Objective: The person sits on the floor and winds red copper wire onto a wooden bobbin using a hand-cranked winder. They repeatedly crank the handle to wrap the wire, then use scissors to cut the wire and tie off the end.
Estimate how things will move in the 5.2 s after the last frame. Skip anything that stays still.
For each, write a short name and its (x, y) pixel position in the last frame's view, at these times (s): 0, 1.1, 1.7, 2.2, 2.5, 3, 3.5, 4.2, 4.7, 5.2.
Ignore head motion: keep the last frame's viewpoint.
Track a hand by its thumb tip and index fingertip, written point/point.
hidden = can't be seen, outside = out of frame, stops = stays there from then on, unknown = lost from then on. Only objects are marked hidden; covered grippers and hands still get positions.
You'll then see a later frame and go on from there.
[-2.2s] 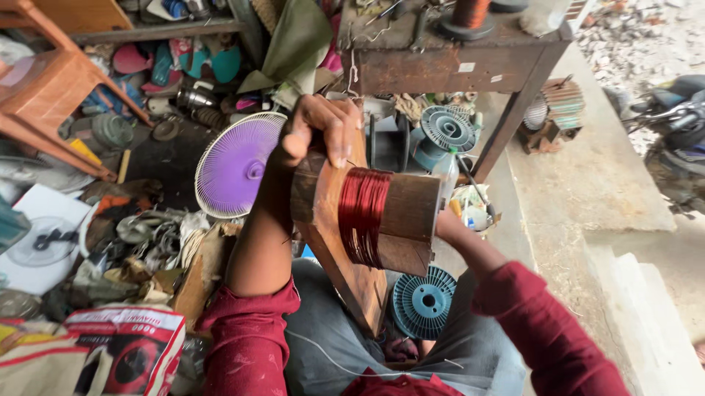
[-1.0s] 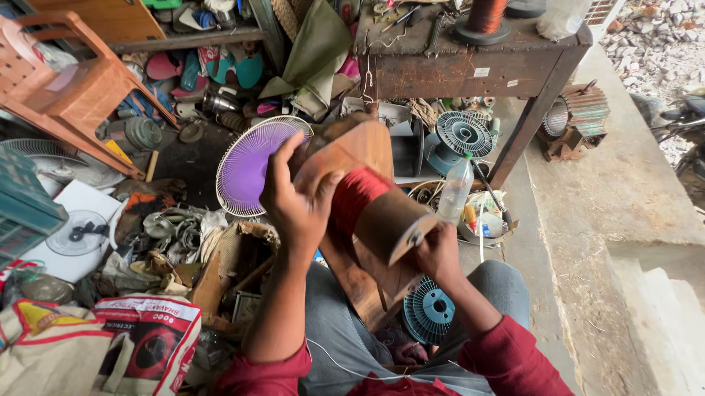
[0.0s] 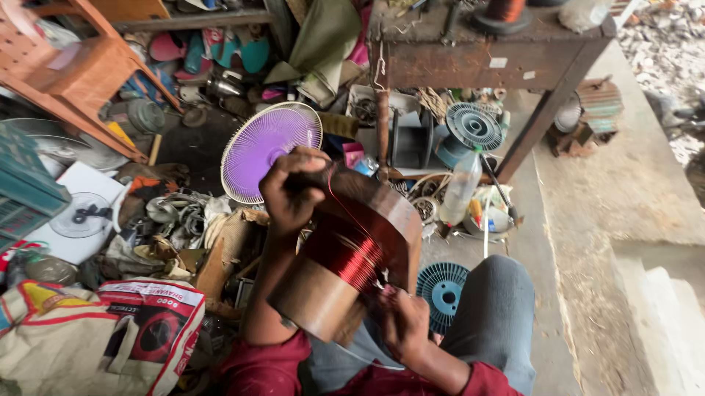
wooden winder with red copper coil: (347, 247) (360, 227) (365, 194) (353, 196) (347, 193) (354, 197) (358, 190) (369, 192) (370, 181) (363, 183)
small red wire bundle: hidden (386, 290) (387, 253) (403, 255) (459, 278) (457, 319) stops
white string: (366, 360) (366, 360) (366, 360) (366, 360) (366, 360) (366, 360) (366, 360) (366, 360) (358, 350) (353, 339)
left hand: (320, 197)/(316, 163) (371, 313)/(364, 275) (385, 242)/(387, 233) (383, 247)/(380, 234) (378, 246)/(375, 233) (383, 239)/(382, 229) (389, 242)/(384, 231) (394, 249)/(389, 237) (396, 240)/(391, 228) (389, 236)/(383, 225)
right hand: (388, 300)/(387, 297) (389, 301)/(389, 298) (390, 264)/(394, 261) (410, 262)/(402, 258) (460, 281)/(461, 279) (427, 365)/(424, 361) (427, 357)/(412, 347) (415, 296)/(417, 296) (384, 349)/(385, 346) (394, 342)/(388, 333)

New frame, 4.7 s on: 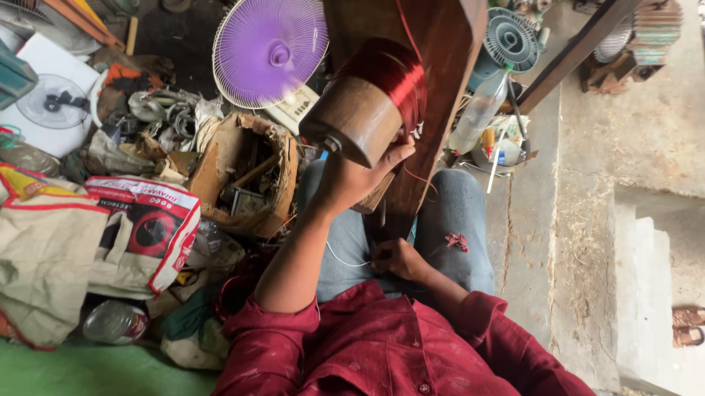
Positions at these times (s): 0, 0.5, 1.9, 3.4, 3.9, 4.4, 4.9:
wooden winder with red copper coil: (388, 82) (379, 84) (369, 85) (389, 84) (393, 105) (388, 110) (391, 110)
white string: (350, 264) (348, 253) (388, 256) (382, 213) (386, 235) stops
left hand: (408, 153)/(404, 141) (401, 149)/(395, 136) (392, 148)/(386, 133) (414, 152)/(407, 136) (414, 177)/(405, 158) (392, 179)/(386, 164) (392, 183)/(386, 173)
right hand: (374, 267)/(375, 264) (386, 261)/(380, 253) (479, 246)/(481, 231) (431, 152)/(437, 148) (426, 166)/(428, 156) (415, 176)/(420, 162) (419, 182)/(424, 163)

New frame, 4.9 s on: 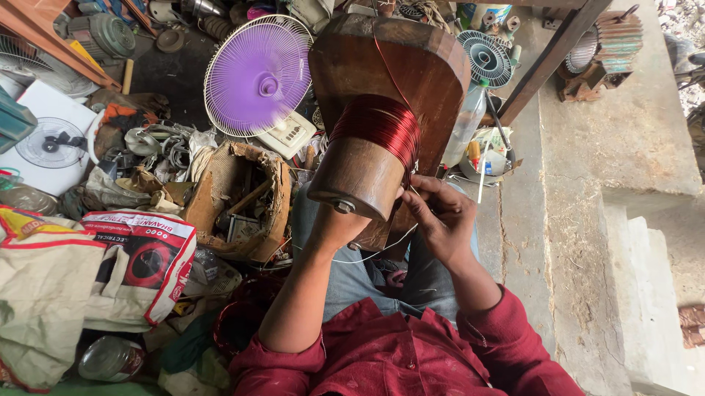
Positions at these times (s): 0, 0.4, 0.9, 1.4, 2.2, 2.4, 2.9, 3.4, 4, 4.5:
wooden winder with red copper coil: (377, 131) (376, 131) (378, 132) (375, 132) (364, 136) (363, 136) (364, 135) (367, 136) stops
white string: (377, 253) (376, 252) (375, 255) (375, 249) (383, 252) (382, 247) (385, 245) (386, 241) (400, 223) (400, 223)
left hand: (383, 200)/(376, 191) (381, 201)/(380, 192) (392, 203)/(391, 192) (395, 202)/(394, 186) (399, 194)/(386, 188) (399, 195)/(385, 185) (400, 195)/(384, 188) (391, 195)/(380, 188) (371, 195)/(375, 183) (385, 195)/(385, 183)
right hand: (409, 197)/(412, 179) (408, 200)/(411, 181) (409, 202)/(425, 182) (400, 213)/(405, 208) (425, 192)/(423, 189) (405, 192)/(415, 189) (409, 190)/(425, 180) (409, 192)/(441, 188) (419, 189)/(442, 176) (416, 181)/(444, 163)

